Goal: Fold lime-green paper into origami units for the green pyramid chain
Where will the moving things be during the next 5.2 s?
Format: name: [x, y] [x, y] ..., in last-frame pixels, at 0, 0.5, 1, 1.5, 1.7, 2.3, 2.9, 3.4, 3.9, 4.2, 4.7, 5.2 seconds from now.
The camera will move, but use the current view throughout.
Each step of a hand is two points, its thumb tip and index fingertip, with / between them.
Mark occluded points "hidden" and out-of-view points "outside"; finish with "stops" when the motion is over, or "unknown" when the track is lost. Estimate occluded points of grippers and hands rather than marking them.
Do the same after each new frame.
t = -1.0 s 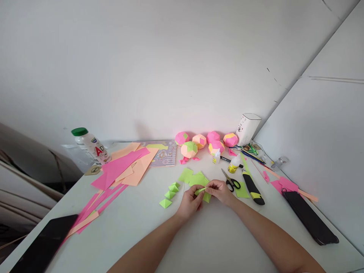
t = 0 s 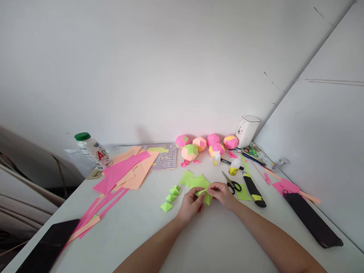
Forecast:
lime-green folded origami paper: [206, 196] [207, 195] [207, 197] [207, 199] [207, 199] [207, 199] [207, 199] [207, 201] [208, 203] [207, 203] [202, 198] [205, 202]
left hand: [206, 192]/[205, 192] [206, 191]/[203, 190] [205, 191]/[202, 190] [205, 192]/[203, 194] [205, 191]/[202, 194] [203, 191]/[199, 195] [204, 191]/[201, 193] [206, 193]/[203, 198] [208, 196]/[204, 200] [206, 195]/[202, 199] [199, 189]/[196, 194] [207, 194]/[203, 197]
right hand: [208, 191]/[208, 193] [209, 187]/[207, 187] [206, 191]/[204, 191] [207, 192]/[206, 193] [206, 192]/[206, 194] [206, 192]/[206, 193] [206, 192]/[206, 194] [206, 195]/[205, 196] [207, 198]/[207, 199] [209, 197]/[208, 198] [209, 191]/[210, 193] [205, 197]/[206, 199]

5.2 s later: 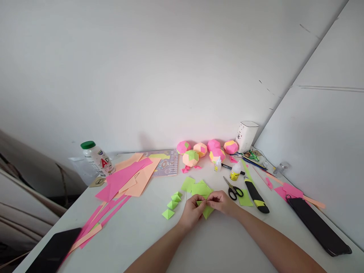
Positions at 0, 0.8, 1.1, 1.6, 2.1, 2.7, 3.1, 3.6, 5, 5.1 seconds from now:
lime-green folded origami paper: [206, 209] [213, 207] [214, 202] [208, 201] [207, 201] [205, 204] stops
left hand: [209, 200]/[204, 203] [206, 202]/[203, 205] [203, 199]/[200, 203] [205, 194]/[202, 195] [201, 191]/[200, 193] [202, 192]/[201, 195] [203, 193]/[203, 196] [209, 200]/[207, 196] stops
right hand: [206, 203]/[208, 206] [213, 200]/[216, 202] [216, 195]/[219, 197] [209, 195]/[208, 196] [209, 194]/[205, 196] [208, 197]/[205, 193] [209, 198]/[205, 193] [209, 197]/[207, 196] stops

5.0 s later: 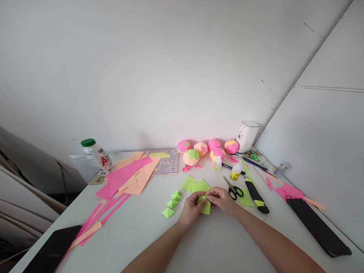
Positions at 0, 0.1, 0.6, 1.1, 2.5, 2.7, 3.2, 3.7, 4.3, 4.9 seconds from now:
right hand: [208, 197]/[206, 197] [208, 197]/[206, 197] [207, 198]/[206, 197] [207, 201]/[205, 197] [207, 200]/[204, 204] [206, 200]/[207, 206] [206, 200]/[205, 206] [207, 200]/[204, 205] [207, 201]/[205, 206] [207, 201]/[208, 206]

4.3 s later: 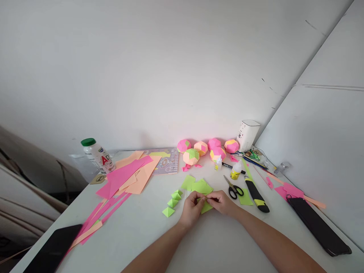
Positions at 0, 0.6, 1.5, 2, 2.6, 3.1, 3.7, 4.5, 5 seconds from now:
lime-green folded origami paper: [206, 205] [207, 206] [208, 208] [208, 207] [210, 207] [210, 205] [206, 193] [206, 195] [206, 196]
left hand: [206, 197]/[204, 200] [207, 198]/[205, 201] [208, 199]/[198, 207] [208, 197]/[203, 200] [209, 198]/[206, 203] [209, 198]/[205, 204] [204, 193]/[200, 197] [205, 194]/[202, 192] [207, 196]/[204, 193]
right hand: [207, 200]/[206, 205] [207, 200]/[208, 205] [208, 201]/[211, 208] [208, 201]/[213, 207] [209, 198]/[211, 204] [209, 196]/[211, 202] [211, 192]/[210, 195] [209, 195]/[210, 199] [209, 193]/[210, 199]

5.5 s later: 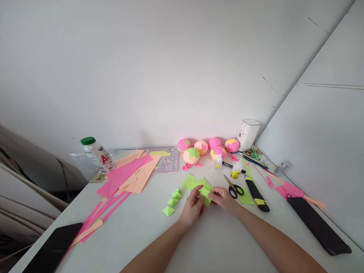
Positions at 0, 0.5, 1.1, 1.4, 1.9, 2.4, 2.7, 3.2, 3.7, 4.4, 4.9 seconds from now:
right hand: [209, 194]/[211, 199] [209, 195]/[206, 194] [208, 194]/[206, 193] [208, 196]/[206, 193] [208, 195]/[206, 193] [208, 197]/[206, 194] [207, 197]/[206, 194] [208, 196]/[207, 196] [207, 196]/[207, 197] stops

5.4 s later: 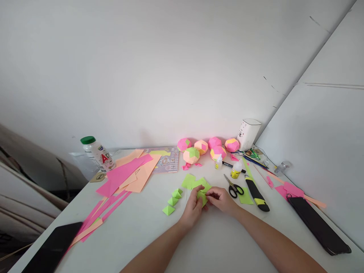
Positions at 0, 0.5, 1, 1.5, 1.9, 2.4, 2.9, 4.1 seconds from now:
left hand: [204, 195]/[204, 187] [203, 193]/[200, 187] [206, 196]/[204, 191] [207, 196]/[205, 192] [206, 196]/[204, 192] [207, 196]/[205, 196] stops

